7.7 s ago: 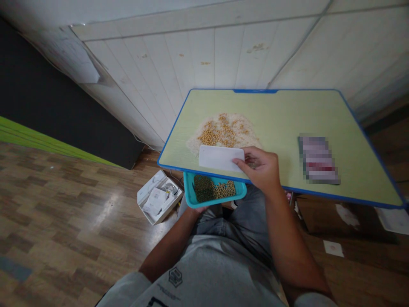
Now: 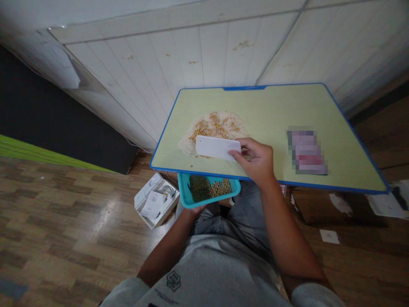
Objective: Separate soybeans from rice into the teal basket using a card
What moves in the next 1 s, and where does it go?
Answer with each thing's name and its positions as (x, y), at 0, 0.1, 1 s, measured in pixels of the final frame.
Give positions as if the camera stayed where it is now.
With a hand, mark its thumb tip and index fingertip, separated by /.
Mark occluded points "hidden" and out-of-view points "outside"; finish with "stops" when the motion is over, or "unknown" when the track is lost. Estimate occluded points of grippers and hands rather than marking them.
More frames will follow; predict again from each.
right hand: (229, 152)/(230, 147) (228, 153)/(229, 148) (221, 154)/(221, 151)

